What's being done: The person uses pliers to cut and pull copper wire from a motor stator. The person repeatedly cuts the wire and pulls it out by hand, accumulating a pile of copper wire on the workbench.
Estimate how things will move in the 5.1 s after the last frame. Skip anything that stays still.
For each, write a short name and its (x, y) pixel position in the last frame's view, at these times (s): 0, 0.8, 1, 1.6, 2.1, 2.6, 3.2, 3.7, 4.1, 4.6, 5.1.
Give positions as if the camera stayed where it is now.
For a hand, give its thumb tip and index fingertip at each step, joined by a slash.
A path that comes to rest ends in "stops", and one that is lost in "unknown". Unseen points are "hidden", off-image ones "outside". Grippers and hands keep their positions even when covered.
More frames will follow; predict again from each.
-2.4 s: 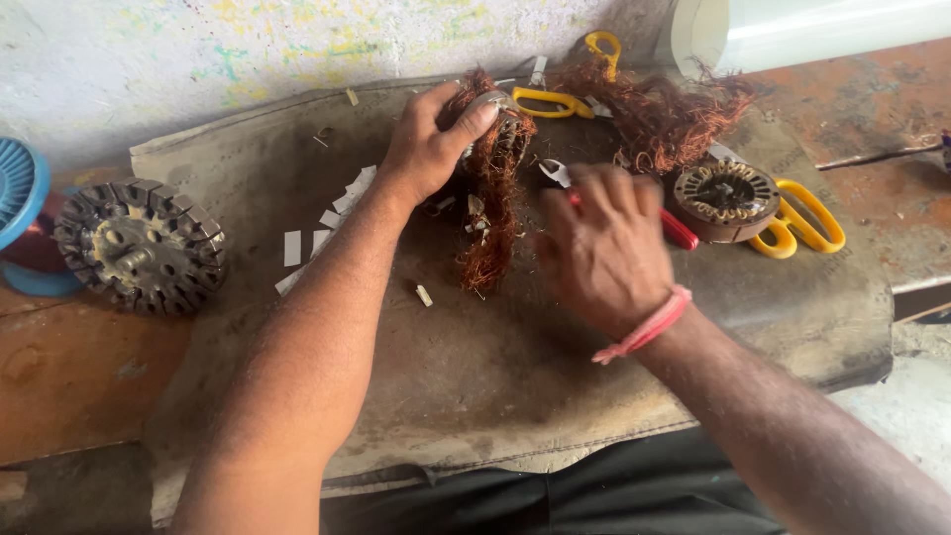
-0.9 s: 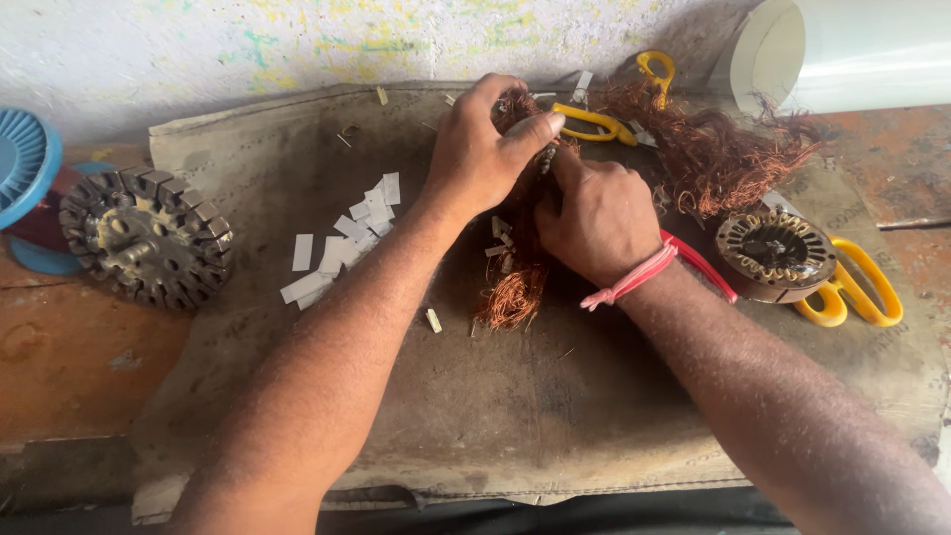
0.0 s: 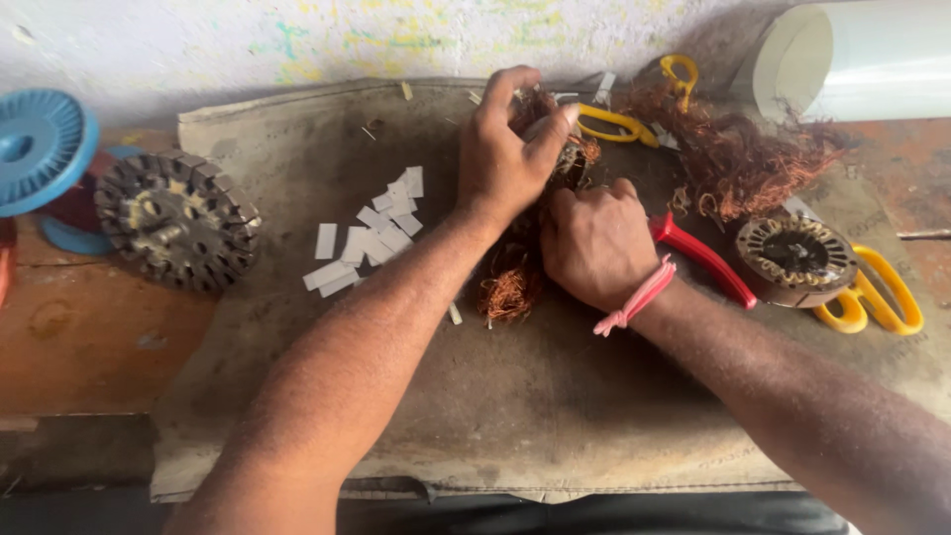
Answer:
small motor stator with copper windings: (553, 149) (552, 143) (554, 141) (555, 147) (551, 141) (546, 145) (540, 138) (545, 139) (540, 143) stops
tangled copper wire bundle: (511, 279) (521, 263) (520, 263) (514, 266) stops
left hand: (571, 108)/(537, 75) (569, 118)/(537, 82) (571, 115)/(539, 79) (578, 117)/(546, 78) (564, 106)/(538, 78) (554, 108)/(529, 77) (553, 102)/(518, 64) (551, 98)/(516, 67) (538, 100)/(524, 106) (531, 107)/(520, 100) (533, 112)/(535, 98)
right hand: (547, 223)/(563, 223) (594, 188)/(588, 180) (568, 206)/(557, 181) (566, 208)/(566, 196) (567, 198)/(575, 195) (583, 217)/(572, 189) (534, 223)/(579, 217) (536, 222)/(556, 222) (554, 195)/(580, 201) (567, 200)/(585, 184) (559, 207)/(572, 185)

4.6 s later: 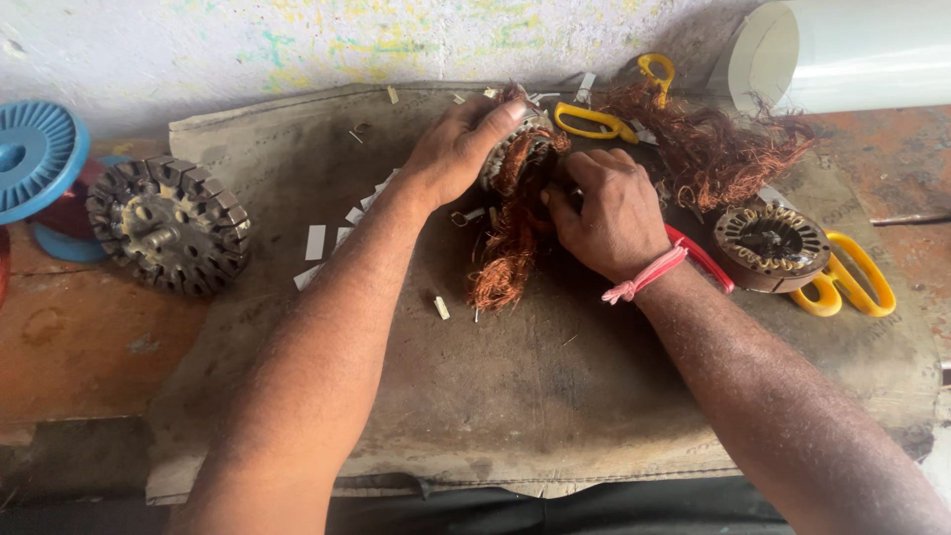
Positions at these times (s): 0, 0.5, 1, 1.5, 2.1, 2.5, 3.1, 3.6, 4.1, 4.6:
red-handled pliers: (675, 241) (675, 241) (675, 241) (675, 241) (675, 241) (675, 241) (675, 241) (675, 241) (627, 236) (621, 240)
tangled copper wire bundle: (502, 262) (499, 262) (498, 261) (494, 259) (490, 257) (482, 250) (489, 251) (500, 261) stops
left hand: (513, 110)/(504, 106) (515, 114)/(517, 102) (517, 116)/(495, 114) (510, 105)/(504, 126) (516, 103)/(505, 102) (512, 99)/(511, 93) (519, 104)/(500, 88) (513, 105)/(514, 106) (502, 104)/(506, 145) (503, 106)/(498, 142)
right hand: (552, 198)/(568, 182) (543, 204)/(555, 183) (544, 199)/(551, 180) (542, 201)/(552, 184) (540, 201)/(555, 186) (542, 201)/(549, 185) (542, 202)/(552, 185) (547, 191)/(554, 176) (618, 287)/(648, 262) (618, 265)/(642, 248)

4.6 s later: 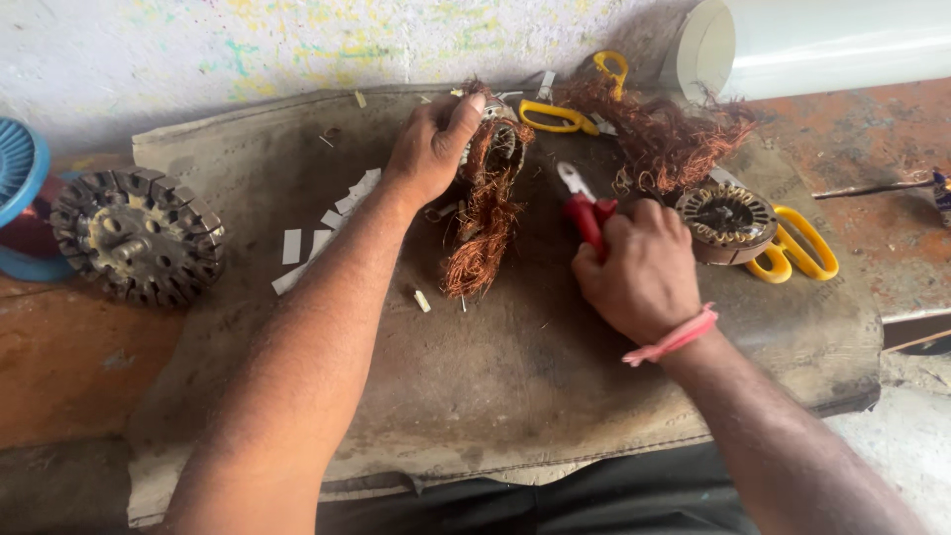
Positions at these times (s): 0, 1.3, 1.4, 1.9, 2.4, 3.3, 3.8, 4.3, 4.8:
red-handled pliers: (588, 213) (543, 160) (541, 159) (532, 163) (540, 187) (550, 170) (541, 162) (545, 193) (534, 207)
left hand: (473, 101)/(470, 137) (482, 100)/(476, 114) (485, 102)/(473, 113) (490, 105)/(479, 123) (485, 118)/(462, 93) (500, 118)/(482, 127) (504, 112)/(461, 90) (493, 117)/(491, 129) (495, 113)/(484, 125)
right hand: (588, 243)/(608, 226) (548, 201)/(575, 180) (549, 203)/(572, 175) (523, 196)/(552, 173) (528, 191)/(526, 208) (565, 204)/(573, 169) (555, 199)/(573, 159) (534, 216)/(539, 213) (536, 249)/(556, 238)

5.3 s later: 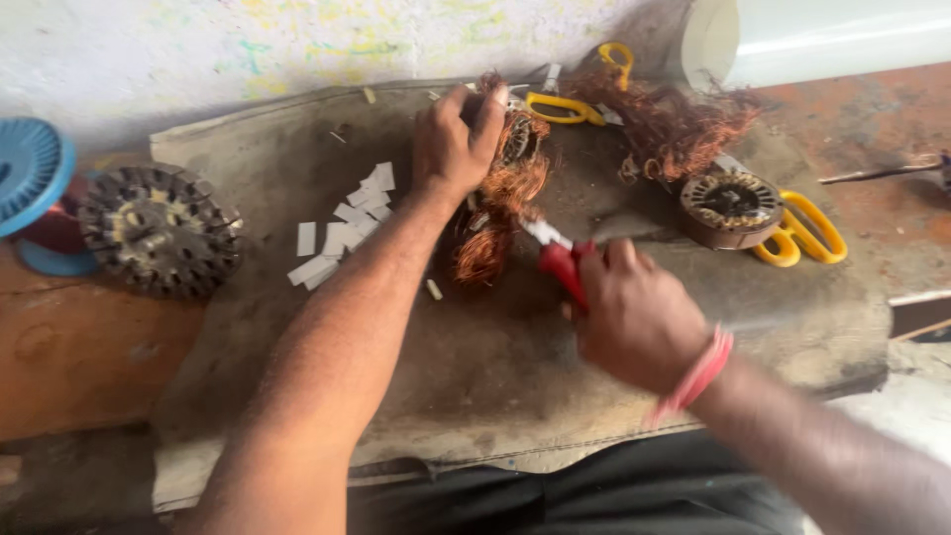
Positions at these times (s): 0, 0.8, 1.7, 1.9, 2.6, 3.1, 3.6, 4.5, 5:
small motor stator with copper windings: (510, 135) (508, 130) (503, 133) (505, 135) (495, 131) (500, 130) (490, 137) (492, 139) (506, 147)
red-handled pliers: (568, 263) (609, 225) stops
tangled copper wire bundle: (490, 230) (492, 232) (487, 230) (485, 230) (536, 232) (531, 231) (527, 233) (535, 168) (551, 258)
left hand: (499, 94)/(485, 120) (503, 97)/(477, 97) (493, 95)/(482, 62) (494, 95)/(482, 63) (481, 79)/(456, 74) (507, 75)/(462, 50) (490, 82)/(450, 68) (498, 90)/(470, 99) (509, 96)/(474, 96)
right hand: (570, 309)/(588, 259) (552, 222)/(582, 177) (525, 183)/(514, 181) (532, 176)/(513, 173) (520, 157)/(534, 159) (524, 174)/(534, 169) (505, 204)/(509, 193) (526, 171)/(528, 144) (524, 184)/(528, 180)

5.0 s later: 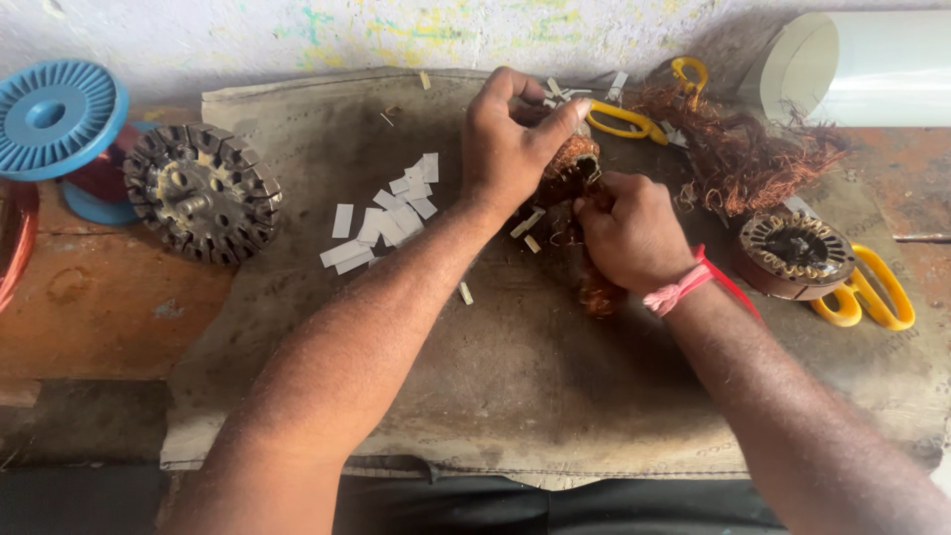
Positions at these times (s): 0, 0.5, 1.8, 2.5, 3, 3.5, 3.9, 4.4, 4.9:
small motor stator with copper windings: (566, 160) (561, 161) (573, 114) (606, 160) (607, 160) (598, 163) (589, 166) (582, 173) (580, 169)
tangled copper wire bundle: (597, 285) (552, 284) hidden hidden hidden hidden hidden hidden hidden
left hand: (579, 107)/(540, 102) (574, 103)/(541, 101) (562, 85)/(550, 23) (615, 135)/(586, 25) (585, 141)/(578, 119) (569, 126)/(562, 122) (571, 121)/(557, 135) (564, 142)/(544, 116) (550, 133)/(543, 122)
right hand: (580, 202)/(584, 198) (563, 214)/(582, 210) (618, 179)/(637, 100) (632, 159)/(611, 104) (594, 168)/(639, 109) (609, 178)/(630, 119) (616, 181)/(620, 128) (603, 165)/(604, 133) (596, 179)/(604, 126)

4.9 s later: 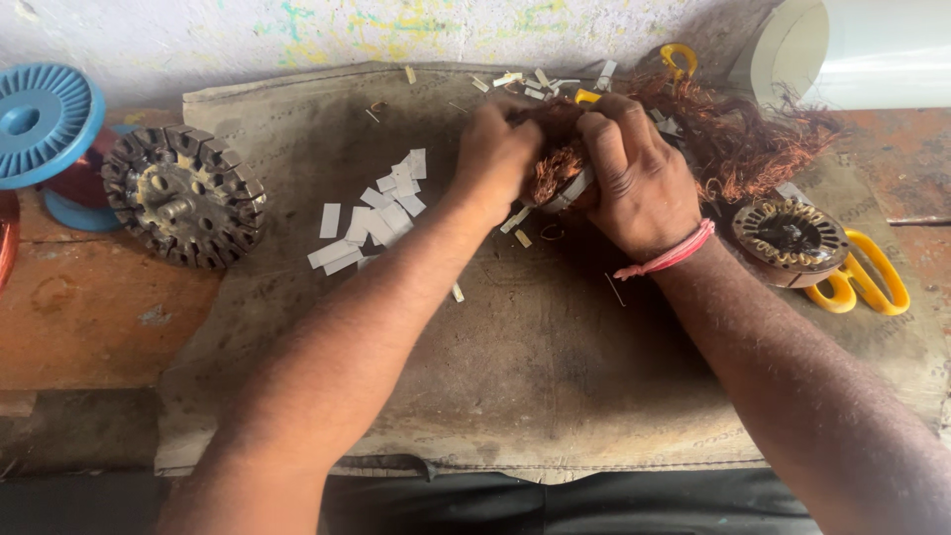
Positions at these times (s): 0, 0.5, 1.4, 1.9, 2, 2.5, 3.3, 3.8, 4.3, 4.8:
small motor stator with copper windings: (565, 160) (569, 154) (576, 156) (566, 155) (571, 155) (558, 149) (569, 161) (572, 161) (552, 153) (535, 146)
tangled copper wire bundle: hidden hidden hidden hidden hidden hidden (596, 195) (605, 190) (628, 145) (645, 113)
left hand: (535, 125)/(528, 114) (585, 135)/(559, 104) (586, 143)/(551, 107) (567, 117)/(551, 83) (556, 117)/(548, 80) (566, 106)/(542, 101) (576, 101)/(555, 106) (575, 108)/(559, 124) (540, 94)/(543, 115) (507, 84)/(505, 88)
right hand: (581, 171)/(587, 117) (591, 167)/(598, 114) (602, 154)/(603, 114) (607, 154)/(611, 109) (598, 194)/(632, 146) (594, 174)/(615, 156) (589, 179)/(608, 198) (635, 173)/(626, 169) (664, 152)/(681, 119) (580, 174)/(605, 156)

